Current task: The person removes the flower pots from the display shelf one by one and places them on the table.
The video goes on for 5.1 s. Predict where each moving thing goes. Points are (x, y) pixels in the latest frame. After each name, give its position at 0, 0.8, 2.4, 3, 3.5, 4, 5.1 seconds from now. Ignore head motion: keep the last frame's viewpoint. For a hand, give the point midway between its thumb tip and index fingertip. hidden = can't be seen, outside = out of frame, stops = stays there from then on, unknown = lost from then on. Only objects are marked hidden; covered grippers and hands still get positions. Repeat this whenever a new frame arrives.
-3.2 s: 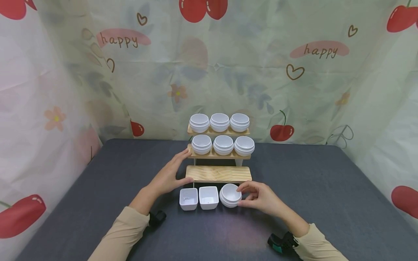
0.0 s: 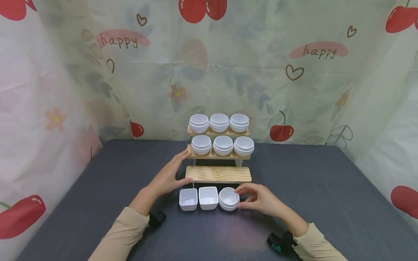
right hand: (235, 197) (247, 169) (247, 149) (246, 148) (246, 148) (247, 149) (252, 153)

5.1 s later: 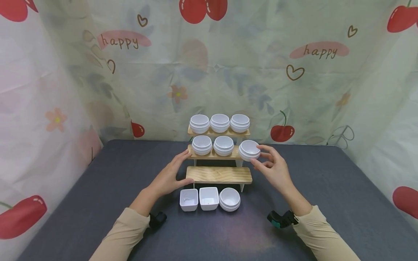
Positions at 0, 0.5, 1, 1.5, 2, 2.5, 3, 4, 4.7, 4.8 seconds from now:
round white flower pot: (250, 151) (252, 153) (252, 155) (252, 160) (252, 164) (252, 168) (253, 172) (255, 180) (256, 188) (256, 189)
right hand: (253, 153) (254, 155) (255, 158) (256, 162) (256, 166) (257, 170) (257, 173) (260, 181) (262, 188) (262, 188)

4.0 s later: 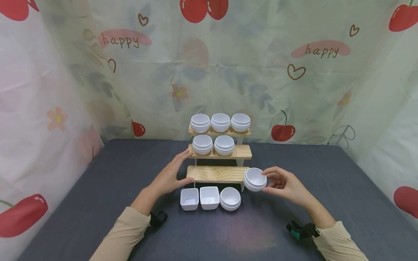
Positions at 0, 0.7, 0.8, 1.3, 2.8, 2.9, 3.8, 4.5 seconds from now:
round white flower pot: (255, 180) (256, 187) (256, 188) (256, 191) (254, 198) stops
right hand: (261, 180) (263, 187) (263, 188) (262, 191) (260, 198) stops

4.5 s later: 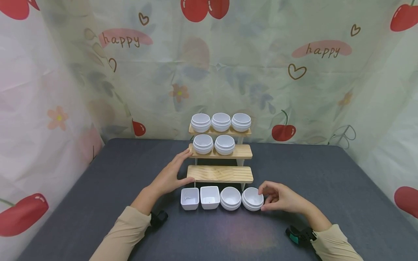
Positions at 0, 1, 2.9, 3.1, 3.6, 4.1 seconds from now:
right hand: (258, 199) (257, 182) (229, 146) stops

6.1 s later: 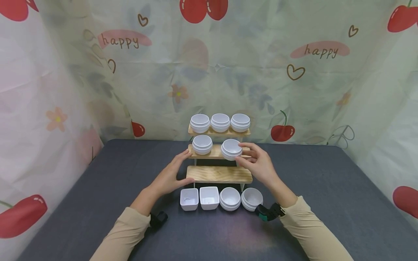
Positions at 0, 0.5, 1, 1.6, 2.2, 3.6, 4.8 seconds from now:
round white flower pot: (232, 149) (234, 152) (236, 156) (240, 158) (245, 162) (259, 174) (269, 181)
right hand: (236, 151) (238, 154) (241, 158) (245, 161) (250, 164) (264, 176) (275, 181)

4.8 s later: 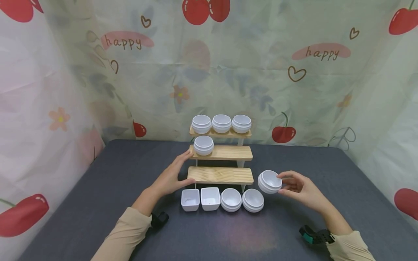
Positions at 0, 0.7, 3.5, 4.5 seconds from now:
round white flower pot: (270, 182) (274, 186) (275, 201) (275, 202)
right hand: (276, 182) (280, 186) (282, 200) (282, 201)

